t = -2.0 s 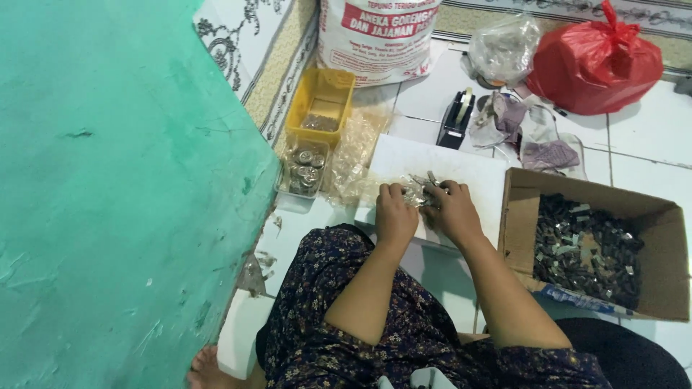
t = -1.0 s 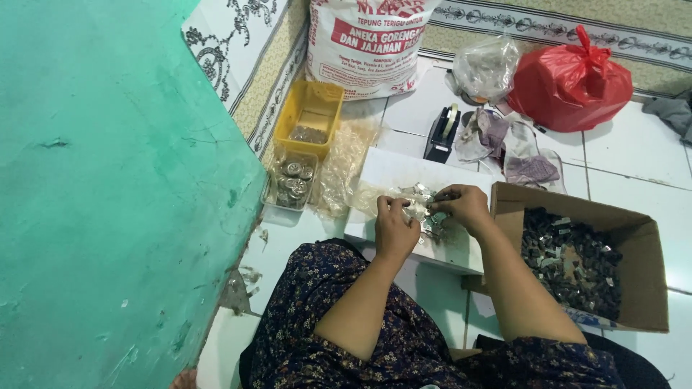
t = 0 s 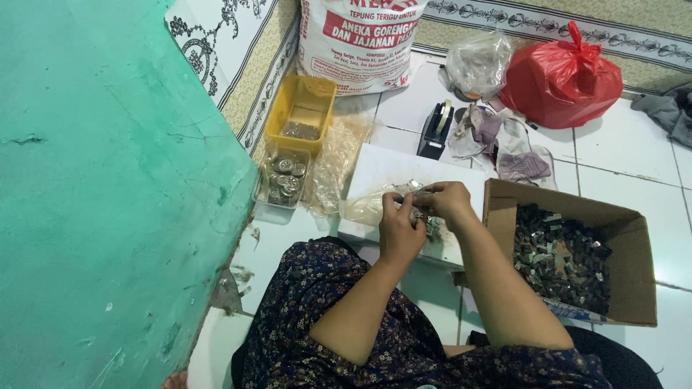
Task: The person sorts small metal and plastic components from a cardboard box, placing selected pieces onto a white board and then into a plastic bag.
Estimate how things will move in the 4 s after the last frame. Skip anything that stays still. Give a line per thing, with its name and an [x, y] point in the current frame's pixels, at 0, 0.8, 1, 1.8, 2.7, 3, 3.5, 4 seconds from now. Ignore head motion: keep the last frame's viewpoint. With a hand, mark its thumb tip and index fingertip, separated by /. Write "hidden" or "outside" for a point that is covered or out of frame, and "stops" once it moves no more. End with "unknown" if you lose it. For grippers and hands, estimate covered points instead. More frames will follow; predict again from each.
small clear plastic bag: [373, 206] [375, 214] [371, 210] [387, 164] [406, 197] [411, 196] [416, 194] [406, 202]
bunch of small silver metal pieces: [425, 214] [427, 218] [426, 226] [417, 219] [421, 217] [429, 221] [437, 227] [437, 227]
left hand: [415, 222]/[410, 194] [418, 220]/[415, 188] [414, 216]/[411, 188] [386, 173]/[383, 146] [403, 208]/[396, 186] [404, 208]/[400, 187] [414, 203]/[397, 187] [409, 203]/[403, 189]
right hand: [415, 201]/[422, 192] [417, 201]/[421, 189] [411, 202]/[414, 190] [442, 162]/[447, 138] [434, 215]/[423, 202] [436, 209]/[434, 196] [436, 184]/[441, 165] [417, 201]/[410, 190]

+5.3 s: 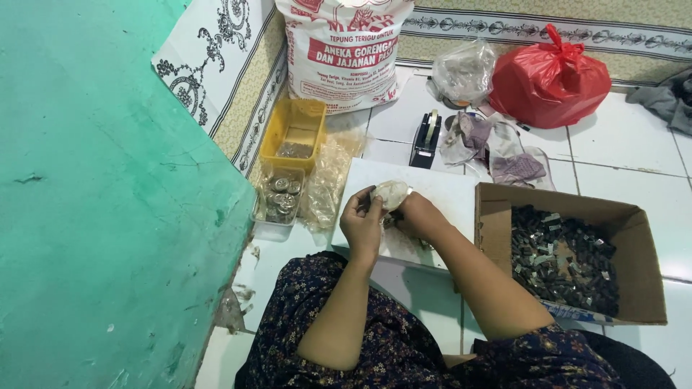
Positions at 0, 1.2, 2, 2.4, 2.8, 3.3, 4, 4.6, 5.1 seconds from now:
bunch of small silver metal pieces: [410, 228] [414, 224] [414, 224] [414, 224] [406, 214] [407, 216] [415, 224] stops
left hand: [380, 196]/[374, 188] [375, 188]/[376, 192] [388, 191]/[384, 187] [383, 189]/[379, 184] [369, 187]/[362, 177] [380, 190]/[375, 181] [384, 200]/[381, 192] [392, 193]/[388, 181] [379, 189]/[374, 174]
right hand: [395, 223]/[398, 211] [390, 202]/[389, 190] [393, 203]/[388, 193] [395, 175]/[392, 154] [413, 238]/[407, 201] [427, 224]/[417, 213] [431, 197]/[431, 184] [393, 194]/[388, 180] [397, 180]/[390, 164]

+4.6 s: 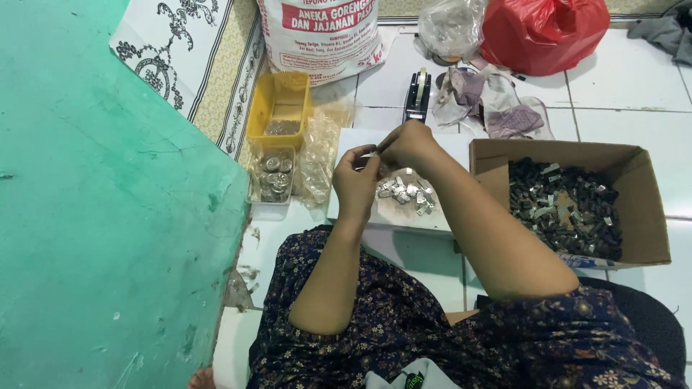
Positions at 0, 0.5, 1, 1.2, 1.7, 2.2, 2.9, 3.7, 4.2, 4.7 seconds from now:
small clear plastic bag: [382, 170] [370, 163] [344, 159] [349, 154] [368, 167] [372, 170] [372, 172] [354, 165] [378, 163] [377, 161]
left hand: [380, 159]/[375, 147] [366, 156]/[360, 141] [335, 154]/[327, 140] [343, 153]/[335, 139] [360, 166]/[356, 151] [366, 171]/[361, 157] [371, 174]/[370, 158] [347, 162]/[341, 154] [374, 164]/[369, 155] [368, 155]/[360, 143]
right hand: [384, 161]/[378, 148] [383, 146]/[376, 129] [361, 198]/[359, 184] [389, 210]/[375, 190] [407, 197]/[401, 189] [411, 162]/[413, 148] [377, 169]/[371, 152] [379, 194]/[372, 180] [423, 204]/[409, 195] [424, 201]/[416, 192]

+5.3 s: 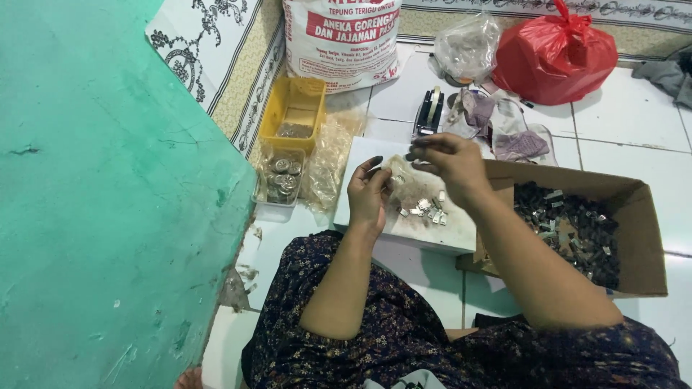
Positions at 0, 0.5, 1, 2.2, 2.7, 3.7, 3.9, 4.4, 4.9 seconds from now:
small clear plastic bag: [399, 177] [391, 183] [393, 175] [411, 172] [414, 185] [407, 185] stops
bunch of small silver metal pieces: [426, 210] [426, 210] [428, 207] [435, 215] [432, 213] [396, 206] stops
left hand: [390, 171]/[380, 160] [387, 169]/[378, 157] [382, 168]/[371, 156] [398, 167]/[390, 154] [414, 178]/[397, 158] [395, 178]/[385, 158] [390, 173]/[383, 156] [393, 172]/[387, 157] [397, 177]/[391, 161]
right hand: [417, 153]/[420, 138] [408, 175]/[394, 164] [451, 209]/[433, 191] [442, 217]/[435, 212] [439, 214]/[433, 203] [426, 171]/[408, 151] [449, 184]/[439, 171] [463, 225]/[451, 222] [456, 229]/[448, 212]

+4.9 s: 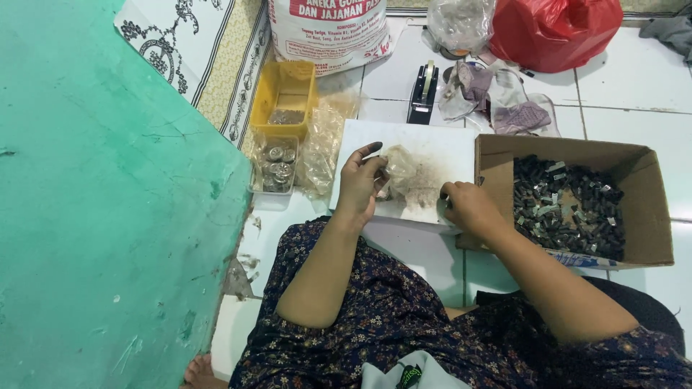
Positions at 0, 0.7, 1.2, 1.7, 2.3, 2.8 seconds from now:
small clear plastic bag: [397, 171] [393, 180] [412, 182] [430, 176] [418, 173] [418, 171]
bunch of small silver metal pieces: [384, 192] [382, 195] [411, 197] [413, 211] [416, 202] [414, 204]
left hand: [386, 161]/[380, 144] [379, 169]/[375, 148] [436, 207]/[417, 170] [427, 214]/[415, 190] [432, 213]/[417, 187] [413, 177]/[412, 191]
right hand: [453, 211]/[445, 194] [418, 191]/[401, 163] [412, 169]/[407, 159] [457, 126]/[460, 114] [411, 125]/[408, 122] [429, 120]/[431, 105]

